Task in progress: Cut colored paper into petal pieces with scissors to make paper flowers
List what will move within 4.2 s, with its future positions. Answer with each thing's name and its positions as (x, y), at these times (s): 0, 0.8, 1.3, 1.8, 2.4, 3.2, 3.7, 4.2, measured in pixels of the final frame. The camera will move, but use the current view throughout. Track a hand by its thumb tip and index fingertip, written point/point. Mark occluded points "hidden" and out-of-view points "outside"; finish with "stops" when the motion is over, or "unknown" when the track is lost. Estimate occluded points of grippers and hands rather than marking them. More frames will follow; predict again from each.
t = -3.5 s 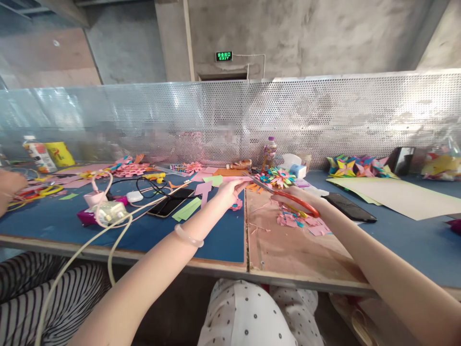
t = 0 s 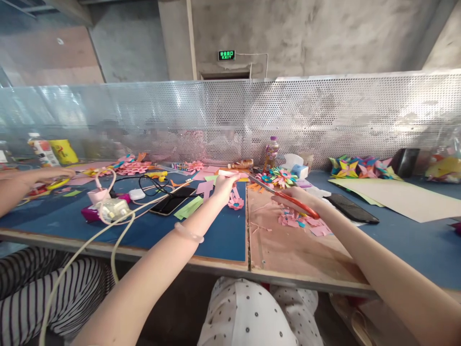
narrow pink paper strip: hidden (235, 174) (235, 174) (235, 174) (235, 174) (234, 173) (225, 186) (216, 198)

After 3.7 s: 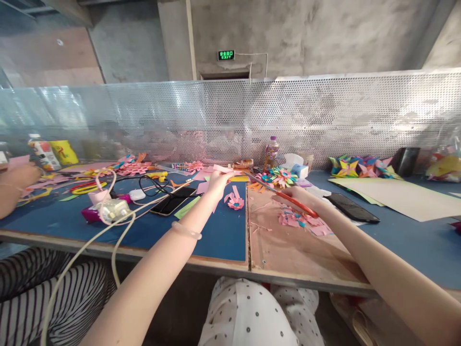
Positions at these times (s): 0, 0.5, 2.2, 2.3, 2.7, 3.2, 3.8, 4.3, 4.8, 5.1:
narrow pink paper strip: (225, 185) (215, 198) hidden hidden hidden hidden hidden hidden hidden hidden
right hand: (274, 199)/(288, 204) (274, 198)/(287, 204) (274, 191)/(280, 193) (274, 191)/(281, 194) (274, 193)/(281, 201) (271, 197)/(282, 204) (270, 196)/(280, 204) (271, 196)/(282, 204) stops

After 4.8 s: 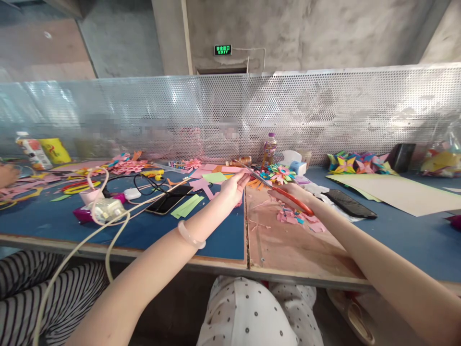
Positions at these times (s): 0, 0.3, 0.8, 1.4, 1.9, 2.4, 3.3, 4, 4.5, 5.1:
narrow pink paper strip: (233, 170) (233, 170) (232, 170) (222, 168) (226, 167) (232, 170) stops
left hand: (245, 173)/(247, 169) (245, 173)/(247, 169) (245, 174)/(245, 169) (236, 170)/(236, 168) (234, 171)/(232, 168) (236, 167)/(236, 167) (239, 171)/(237, 168) (245, 171)/(243, 168) stops
right hand: (268, 194)/(283, 200) (269, 193)/(283, 200) (269, 193)/(283, 199) (268, 197)/(273, 198) (268, 193)/(280, 196) (269, 193)/(279, 197) (272, 191)/(281, 196) (277, 197)/(284, 201) stops

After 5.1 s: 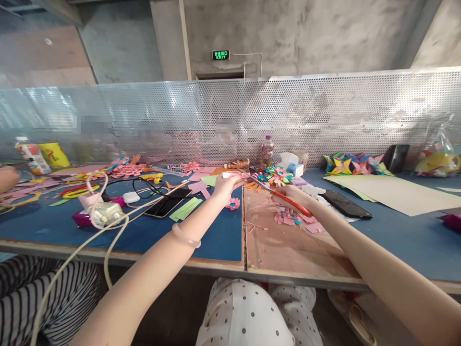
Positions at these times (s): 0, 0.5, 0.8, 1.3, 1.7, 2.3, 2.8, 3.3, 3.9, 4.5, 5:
narrow pink paper strip: (232, 175) (232, 175) (232, 175) (232, 175) (231, 174) (230, 173) (230, 173) (224, 171) (210, 195) (209, 199) (208, 201)
left hand: (244, 175)/(242, 173) (244, 176)/(243, 174) (244, 176)/(242, 174) (243, 176)/(242, 174) (242, 176)/(243, 174) (241, 176)/(242, 173) (241, 175)/(242, 173) (236, 174)/(236, 173) (215, 197)/(210, 198) (220, 195)/(211, 199) (219, 195)/(207, 201)

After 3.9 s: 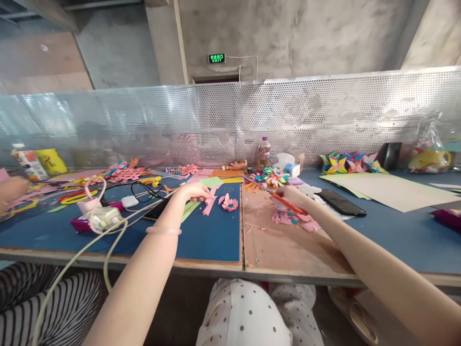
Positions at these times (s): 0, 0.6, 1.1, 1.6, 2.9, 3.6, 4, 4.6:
red-handled scissors: (276, 196) (277, 199) (271, 196) (272, 196) (271, 194) (272, 192) (272, 193) (311, 184)
left hand: (214, 199)/(208, 200) (219, 196)/(209, 201) (217, 197)/(206, 203) (215, 188)/(206, 197) (220, 173)/(217, 183) (220, 173)/(216, 183) (222, 174)/(219, 184) (211, 172)/(211, 178)
right hand: (272, 198)/(276, 202) (274, 197)/(278, 200) (276, 198)/(280, 196) (276, 196)/(280, 196) (274, 195)/(278, 195) (274, 194)/(280, 195) (274, 196)/(279, 196) (310, 187)/(319, 193)

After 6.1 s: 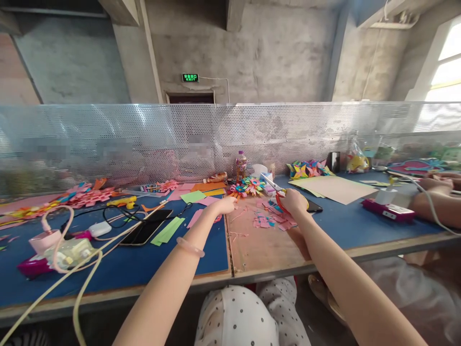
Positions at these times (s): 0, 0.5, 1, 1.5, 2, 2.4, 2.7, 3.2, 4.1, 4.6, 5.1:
red-handled scissors: (277, 191) (276, 191) (275, 193) (274, 192) (273, 193) (271, 194) (271, 195) (271, 194) stops
left hand: (233, 208)/(240, 204) (230, 212)/(237, 211) (232, 210)/(239, 209) (234, 211)/(245, 207) (231, 210)/(241, 209) (235, 216)/(247, 219) (240, 213)/(249, 215) (241, 199)/(248, 200) (237, 196)/(244, 197) (232, 229)/(236, 235) (247, 221)/(252, 223)
right hand: (278, 194)/(286, 196) (277, 195)/(284, 197) (276, 197)/(283, 198) (275, 196)/(282, 198) (275, 197)/(282, 198) (275, 198)/(280, 199) (274, 199)/(280, 199) (273, 197)/(280, 199) (271, 196)/(277, 197) stops

